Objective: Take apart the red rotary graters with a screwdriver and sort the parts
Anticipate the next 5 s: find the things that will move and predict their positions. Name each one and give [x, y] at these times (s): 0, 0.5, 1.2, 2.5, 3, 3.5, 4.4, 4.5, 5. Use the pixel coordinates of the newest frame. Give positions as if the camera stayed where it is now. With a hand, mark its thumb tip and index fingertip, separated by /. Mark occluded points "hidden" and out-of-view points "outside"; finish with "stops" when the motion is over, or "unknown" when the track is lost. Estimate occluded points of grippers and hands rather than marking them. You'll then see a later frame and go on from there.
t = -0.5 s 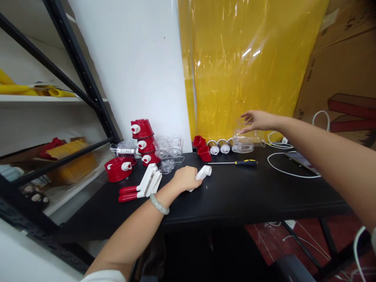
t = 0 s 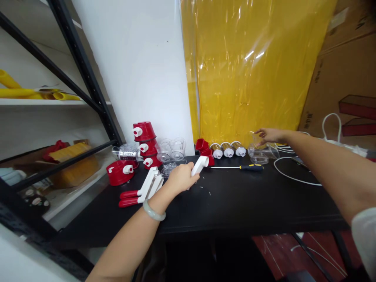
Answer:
white crank handle with red grip: [199, 166] [189, 158] [184, 152] [184, 156] [185, 157] [183, 156] stops
black and yellow screwdriver: [241, 168] [241, 168] [232, 155] [229, 158] [229, 158] [227, 156] stops
left hand: [197, 175]/[192, 174] [191, 164]/[187, 162] [188, 158]/[185, 159] [187, 161]/[184, 161] stops
right hand: [257, 143]/[256, 134] [250, 141]/[250, 131] [240, 157]/[235, 154] [230, 160]/[231, 160] [230, 161]/[230, 159] [253, 139]/[237, 154] [239, 146]/[239, 154] [238, 147]/[240, 152] [239, 146]/[238, 152]

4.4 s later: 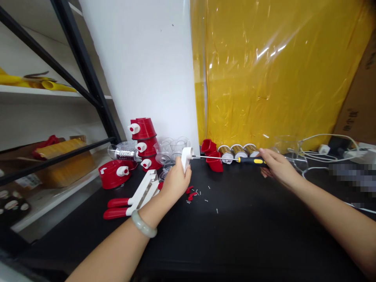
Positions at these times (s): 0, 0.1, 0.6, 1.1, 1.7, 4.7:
right hand: [258, 150]/[258, 161] [258, 151]/[260, 158] [259, 150]/[255, 158] [268, 144]/[258, 156] [263, 146]/[257, 157] unknown

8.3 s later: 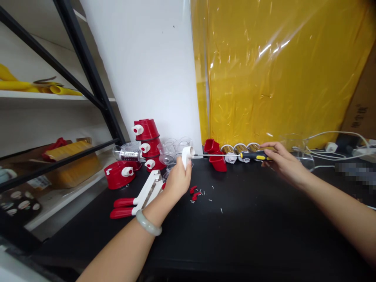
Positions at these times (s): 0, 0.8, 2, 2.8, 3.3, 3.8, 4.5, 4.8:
black and yellow screwdriver: [241, 155] [242, 157] [243, 156] [245, 153] stops
right hand: [263, 150]/[262, 149] [263, 148]/[260, 153] [267, 145]/[263, 153] [268, 144]/[264, 145] [269, 145]/[263, 149] [268, 144]/[264, 150] [269, 147]/[271, 145] [276, 139]/[267, 148]

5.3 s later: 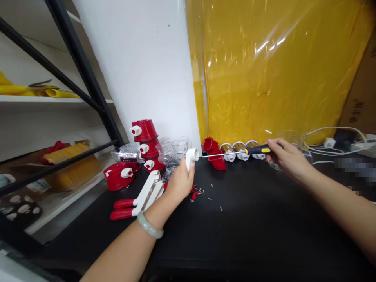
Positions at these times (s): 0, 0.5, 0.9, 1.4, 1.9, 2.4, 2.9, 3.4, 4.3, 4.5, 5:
white crank handle with red grip: [190, 159] [194, 162] [198, 164] [198, 164] [200, 166] [200, 166] [200, 166] [200, 166] [201, 169] [201, 169] [198, 165]
black and yellow screwdriver: [246, 151] [250, 150] [254, 151] [256, 154] [256, 151] [255, 153] stops
left hand: [193, 165]/[189, 167] [196, 168]/[191, 167] [199, 171]/[193, 169] [200, 171]/[194, 170] [201, 173]/[196, 171] [201, 173]/[195, 172] [201, 173]/[196, 171] [201, 173]/[196, 171] [202, 176]/[197, 173] [202, 176]/[197, 174] [203, 179]/[196, 170]
right hand: [268, 140]/[266, 145] [269, 142]/[273, 143] [275, 142]/[277, 141] [275, 142]/[278, 141] [276, 141]/[279, 141] [274, 141]/[278, 141] stops

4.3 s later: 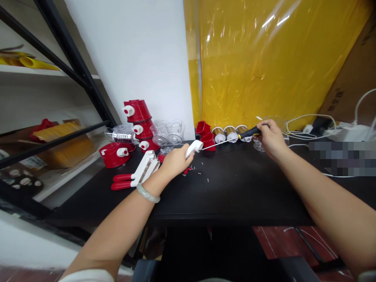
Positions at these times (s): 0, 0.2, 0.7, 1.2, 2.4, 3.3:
white crank handle with red grip: [192, 149] [192, 149] [189, 145] [197, 150] [180, 143] [175, 141]
left hand: [192, 155]/[188, 153] [193, 155]/[189, 153] [193, 157]/[188, 150] [200, 163]/[196, 155] [188, 145]/[176, 131] [181, 147]/[169, 132]

